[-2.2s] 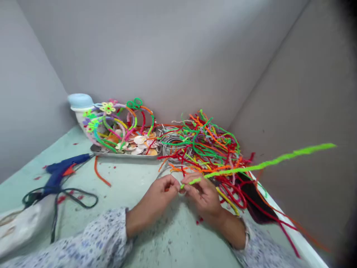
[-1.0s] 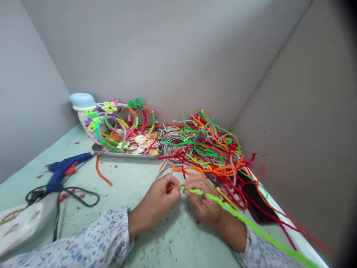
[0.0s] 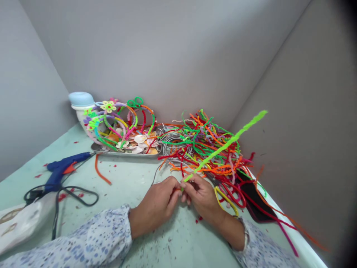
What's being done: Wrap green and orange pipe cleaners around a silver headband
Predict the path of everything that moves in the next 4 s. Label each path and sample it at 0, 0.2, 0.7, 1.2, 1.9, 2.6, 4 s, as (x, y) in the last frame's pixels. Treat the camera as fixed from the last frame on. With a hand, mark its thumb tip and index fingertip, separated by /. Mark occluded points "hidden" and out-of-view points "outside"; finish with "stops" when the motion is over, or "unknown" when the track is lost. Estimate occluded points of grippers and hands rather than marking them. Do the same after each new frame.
lime green pipe cleaner: (222, 149) (209, 145) (195, 145) (195, 147) (190, 148) (189, 149) (170, 156)
right hand: (181, 183)/(181, 187) (181, 182)/(183, 188) (181, 181)/(183, 188) (181, 179)/(183, 186) (183, 177)/(183, 185) (184, 177)/(183, 186) (186, 177)/(179, 175)

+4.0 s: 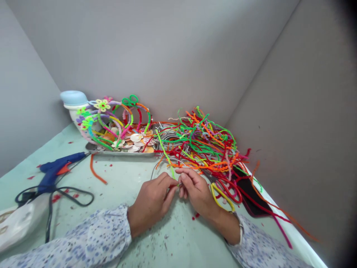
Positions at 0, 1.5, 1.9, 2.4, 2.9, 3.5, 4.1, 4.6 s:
lime green pipe cleaner: (166, 154) (168, 156) (166, 156) (161, 166) (183, 164) (181, 163) (173, 158) (170, 157)
silver headband: (166, 161) (176, 163) (174, 163) (188, 171) (189, 174) (185, 172) (177, 165) (182, 169)
left hand: (174, 189)/(178, 189) (171, 182)/(176, 182) (169, 179)/(172, 183) (177, 201)/(188, 201) (177, 208)/(189, 208) (176, 207)/(187, 207) (172, 192)/(179, 193) (176, 183)/(177, 189)
right hand: (182, 174)/(175, 172) (175, 185)/(171, 183) (175, 184)/(172, 183) (183, 184)/(173, 180) (200, 154)/(191, 154) (181, 157)/(180, 158) (192, 151)/(191, 148) (179, 187)/(176, 188)

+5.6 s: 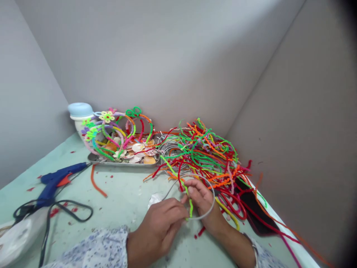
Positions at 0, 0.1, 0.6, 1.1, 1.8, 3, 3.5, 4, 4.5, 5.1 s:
lime green pipe cleaner: (182, 183) (182, 182) (178, 177) (190, 177) (199, 185) (197, 194) (196, 193) (192, 189) (197, 189) (191, 197)
silver headband: (191, 192) (194, 195) (198, 203) (191, 187) (205, 201) (183, 176) (182, 177) (184, 176) (189, 181) (183, 176)
left hand: (181, 220)/(191, 224) (182, 224)/(194, 229) (186, 227)/(194, 225) (179, 211)/(192, 212) (187, 226)/(200, 234) (172, 194)/(178, 192) (170, 191)/(175, 190) (174, 196)/(179, 194) (179, 206)/(186, 208) (175, 201)/(182, 201)
right hand: (188, 187)/(185, 185) (186, 189)/(186, 186) (188, 196)/(184, 184) (188, 199)/(187, 203) (188, 188)/(188, 200) (195, 206)/(188, 219) (193, 208)/(182, 218) (186, 199)/(189, 194) (199, 180)/(194, 185) (191, 185)/(189, 197)

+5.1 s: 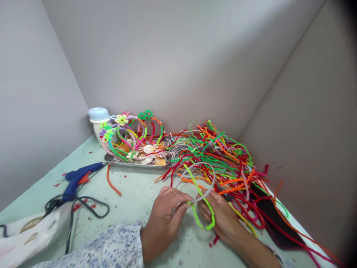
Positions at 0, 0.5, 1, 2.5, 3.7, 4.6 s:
lime green pipe cleaner: (205, 201) (207, 192) (213, 204) (221, 223) (218, 215) (220, 220)
silver headband: (196, 179) (185, 170) (186, 171) (196, 191) stops
left hand: (188, 204)/(195, 205) (177, 190)/(180, 187) (180, 192)/(184, 189) (189, 206)/(191, 210) (190, 205)/(194, 202) (191, 205)/(192, 204)
right hand: (204, 189)/(201, 201) (202, 200)/(198, 203) (200, 210)/(197, 185) (195, 213)/(193, 211) (197, 210)/(195, 209) (197, 212)/(194, 212)

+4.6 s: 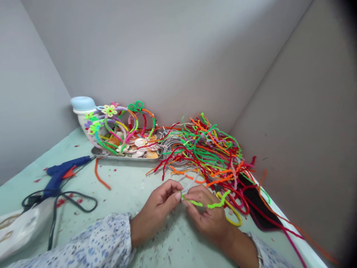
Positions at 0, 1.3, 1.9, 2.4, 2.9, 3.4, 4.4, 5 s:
lime green pipe cleaner: (209, 206) (211, 206) (212, 209) (212, 207) (212, 202) (213, 199) (219, 214) (219, 218)
silver headband: (187, 183) (187, 184) (183, 174) (181, 176) (178, 175) (176, 174) (173, 176) (173, 176)
left hand: (181, 194)/(183, 193) (182, 195)/(185, 205) (179, 200)/(186, 206) (179, 201)/(185, 204) (180, 198)/(182, 199) (179, 196)/(182, 199) (179, 197)/(179, 205) (180, 199)/(181, 205)
right hand: (188, 201)/(185, 201) (188, 201)/(186, 201) (190, 204)/(186, 202) (189, 202)/(185, 201) (188, 199)/(185, 192) (191, 198)/(183, 191) (190, 200)/(182, 195) (190, 198)/(183, 196)

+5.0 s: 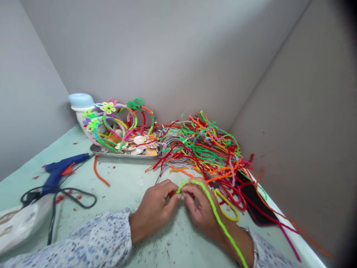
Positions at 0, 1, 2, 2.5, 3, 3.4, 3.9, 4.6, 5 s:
lime green pipe cleaner: (216, 214) (220, 200) (215, 197) (216, 189) (216, 196) (219, 178) (217, 181) (201, 166) (199, 165)
left hand: (178, 195)/(179, 201) (178, 189)/(175, 201) (176, 189)/(170, 200) (175, 190)/(172, 201) (176, 187)/(177, 196) (176, 193)/(179, 190) (176, 191)/(180, 190) stops

